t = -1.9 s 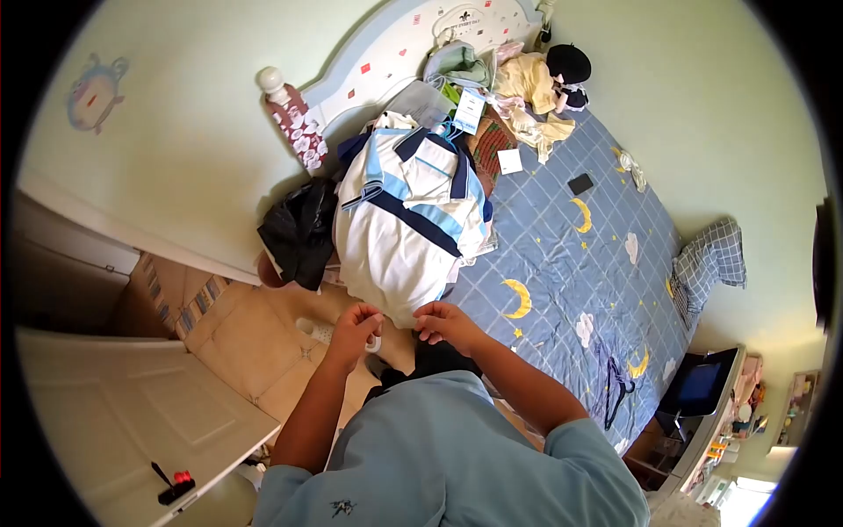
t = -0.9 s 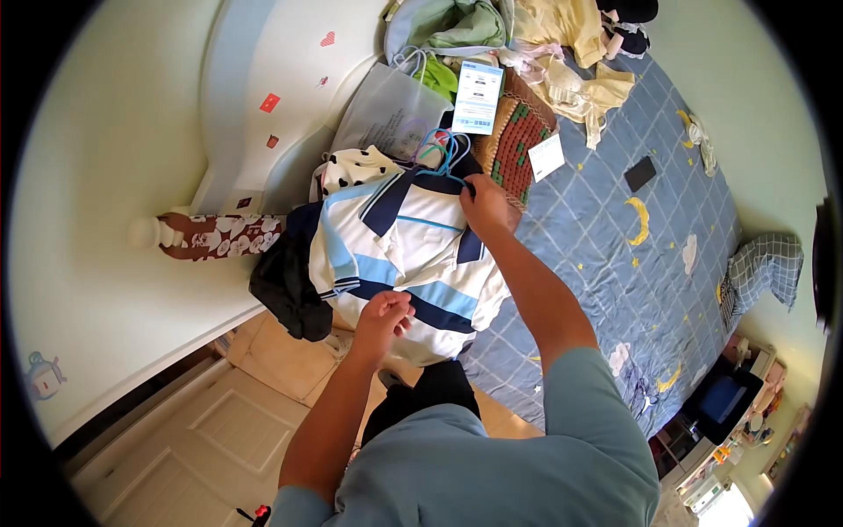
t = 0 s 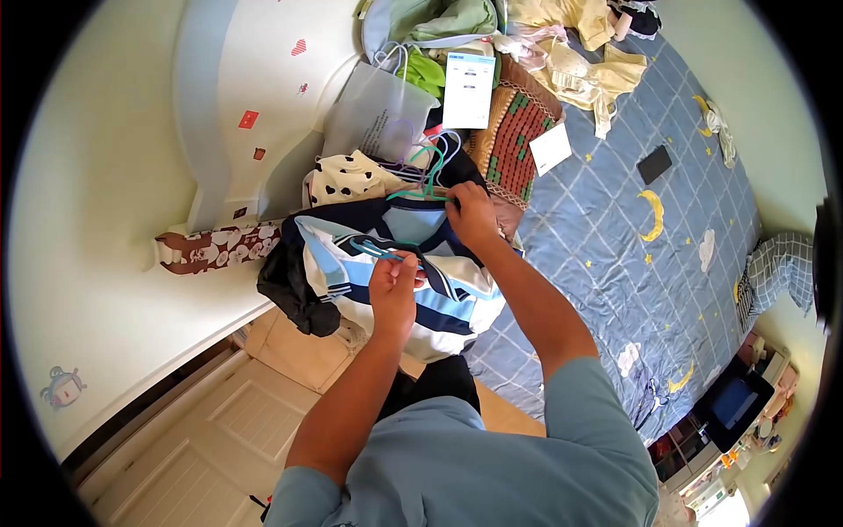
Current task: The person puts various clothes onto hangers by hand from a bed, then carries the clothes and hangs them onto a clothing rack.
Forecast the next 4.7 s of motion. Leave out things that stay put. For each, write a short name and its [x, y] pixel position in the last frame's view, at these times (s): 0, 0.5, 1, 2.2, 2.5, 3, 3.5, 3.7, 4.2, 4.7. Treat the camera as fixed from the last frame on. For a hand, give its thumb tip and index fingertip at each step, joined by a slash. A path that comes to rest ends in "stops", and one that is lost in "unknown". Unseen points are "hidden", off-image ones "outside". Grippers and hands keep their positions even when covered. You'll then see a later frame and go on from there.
white and blue striped polo shirt on blue hanger: [393, 287] [425, 303] [408, 307] [411, 344] [409, 377] [335, 474] outside outside outside outside
navy top on green hanger: [402, 224] [438, 273] [412, 277] [390, 296] [392, 325] [352, 420] outside outside outside outside
beige garment on purple hanger: [454, 219] [454, 219] [412, 232] [480, 325] [484, 376] [412, 458] outside outside outside outside
left hand: [411, 258]/[411, 259] [419, 258]/[423, 252] [411, 277]/[415, 271] [411, 307]/[418, 291] [415, 338]/[421, 321] [394, 426]/[405, 414] outside outside outside outside
right hand: [448, 205]/[451, 196] [444, 268]/[441, 264] [447, 207]/[452, 193] [434, 301]/[438, 290] [436, 346]/[435, 334] [406, 451]/[422, 427] outside outside outside outside

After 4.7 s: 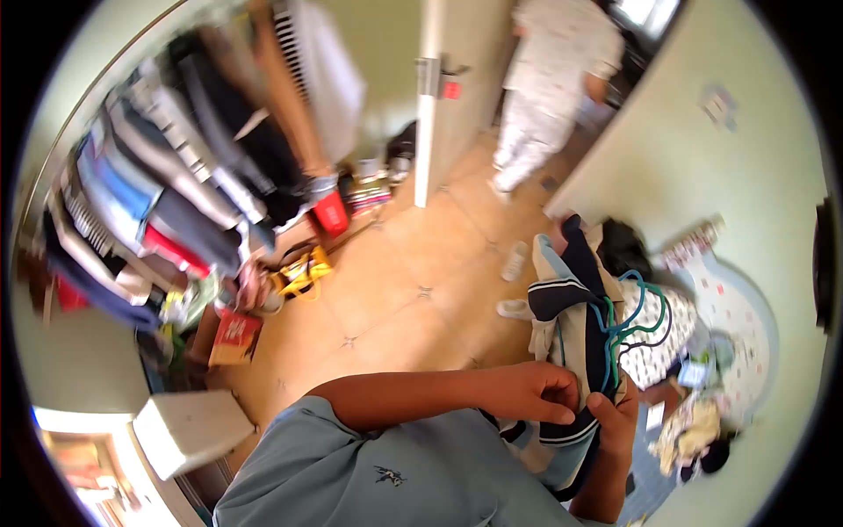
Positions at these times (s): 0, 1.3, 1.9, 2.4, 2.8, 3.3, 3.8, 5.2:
white and blue striped polo shirt on blue hanger: [569, 356] [67, 389] [49, 354] [32, 319] hidden [28, 288] [27, 292] [30, 297]
navy top on green hanger: [586, 283] [81, 385] [50, 347] [35, 317] hidden [29, 287] [28, 284] [34, 302]
beige garment on purple hanger: [609, 283] [86, 364] [65, 346] [52, 314] [44, 294] [51, 287] [52, 284] [97, 284]
left hand: [570, 420]/[569, 413] [94, 378]/[84, 378] [58, 348]/[56, 343] [38, 302]/[39, 293] [24, 270]/[26, 263] [30, 267]/[34, 262] [34, 271]/[33, 267] [160, 342]/[161, 333]
right hand: [595, 398]/[596, 361] [68, 363]/[70, 363] [47, 331]/[48, 329] [35, 278]/[37, 278] unknown

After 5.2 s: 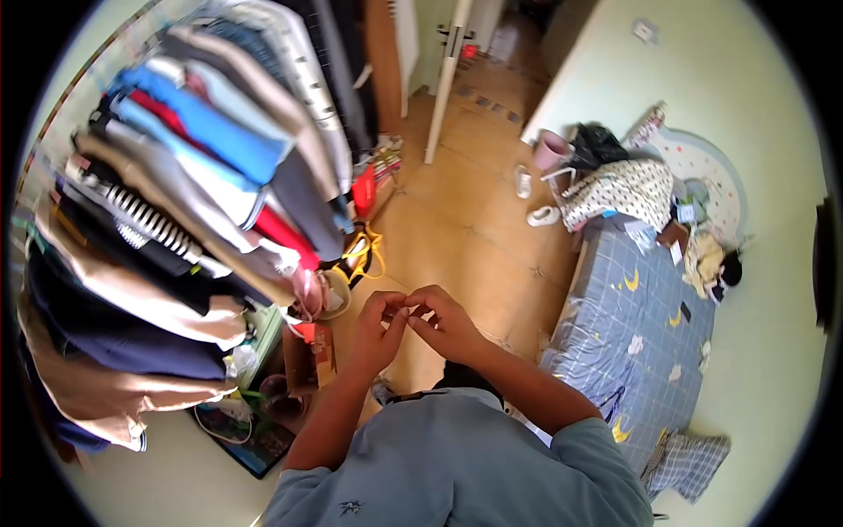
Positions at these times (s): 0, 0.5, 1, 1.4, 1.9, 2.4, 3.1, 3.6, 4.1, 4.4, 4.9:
bunch of clothes on hangers with heart-print pants: [622, 191] [622, 191] [622, 191] [622, 191] [622, 191] [631, 200] [628, 198] [636, 195] [633, 166] [620, 147] [586, 133]
left hand: [405, 311]/[402, 298] [597, 270]/[593, 260] [635, 210]/[632, 206] [650, 183]/[647, 180] [665, 184]/[660, 184] [664, 193]/[660, 194] [665, 195]/[662, 197] [671, 188]/[669, 188] [673, 167]/[668, 158] [665, 141]/[659, 132] [650, 126]/[646, 127]
right hand: [413, 321]/[409, 304] [601, 279]/[601, 275] [633, 228]/[632, 228] [644, 208]/[644, 209] [665, 207]/[667, 209] [671, 199]/[672, 201] [669, 194]/[675, 200] [675, 187]/[675, 189] [673, 147]/[670, 148] [665, 127]/[660, 122] [647, 105]/[641, 98]

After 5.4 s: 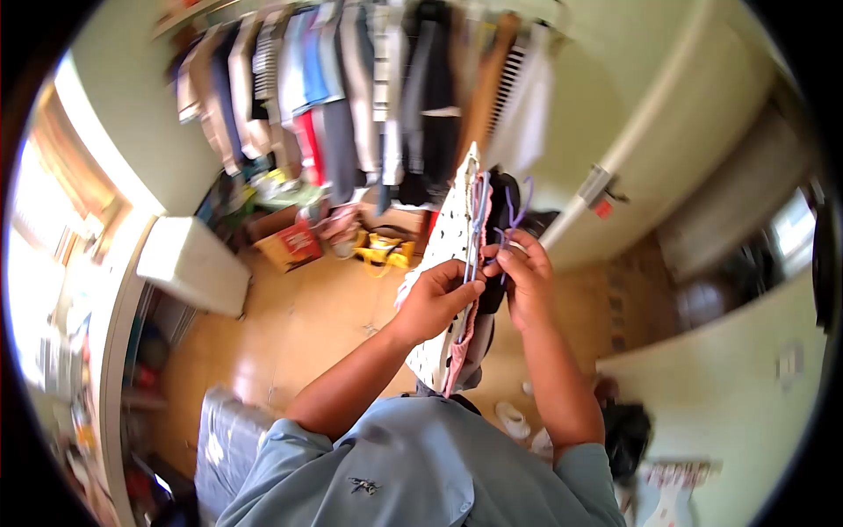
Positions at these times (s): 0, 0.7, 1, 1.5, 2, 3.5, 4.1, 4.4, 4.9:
white and blue striped polo shirt on blue hanger: hidden [191, 83] [191, 83] [191, 83] [191, 83] [214, 54] [212, 45] [203, 39] [185, 33]
navy top on green hanger: hidden [184, 66] [184, 66] [184, 66] [184, 66] [217, 70] [223, 67] [217, 63] [204, 64]
beige garment on purple hanger: [208, 99] [208, 99] [208, 99] [208, 99] [208, 99] [237, 94] [250, 106] stops
bunch of clothes on hangers with heart-print pants: [461, 270] [266, 258] [216, 246] [188, 210] [197, 161] [175, 126] [188, 107] [203, 92] [234, 84]
left hand: [478, 289]/[482, 283] [210, 241]/[213, 241] [149, 239]/[153, 229] [153, 180]/[155, 179] [165, 130]/[164, 128] [142, 99]/[149, 94] [150, 77]/[159, 71] [169, 49]/[177, 42] [204, 38]/[206, 35]
right hand: [504, 255]/[507, 236] [194, 212]/[196, 200] [158, 181]/[161, 170] [149, 141]/[153, 136] [160, 116]/[165, 107] [227, 41]/[224, 45] [234, 52]/[225, 44] [211, 58]/[224, 46] [195, 50]/[204, 49]

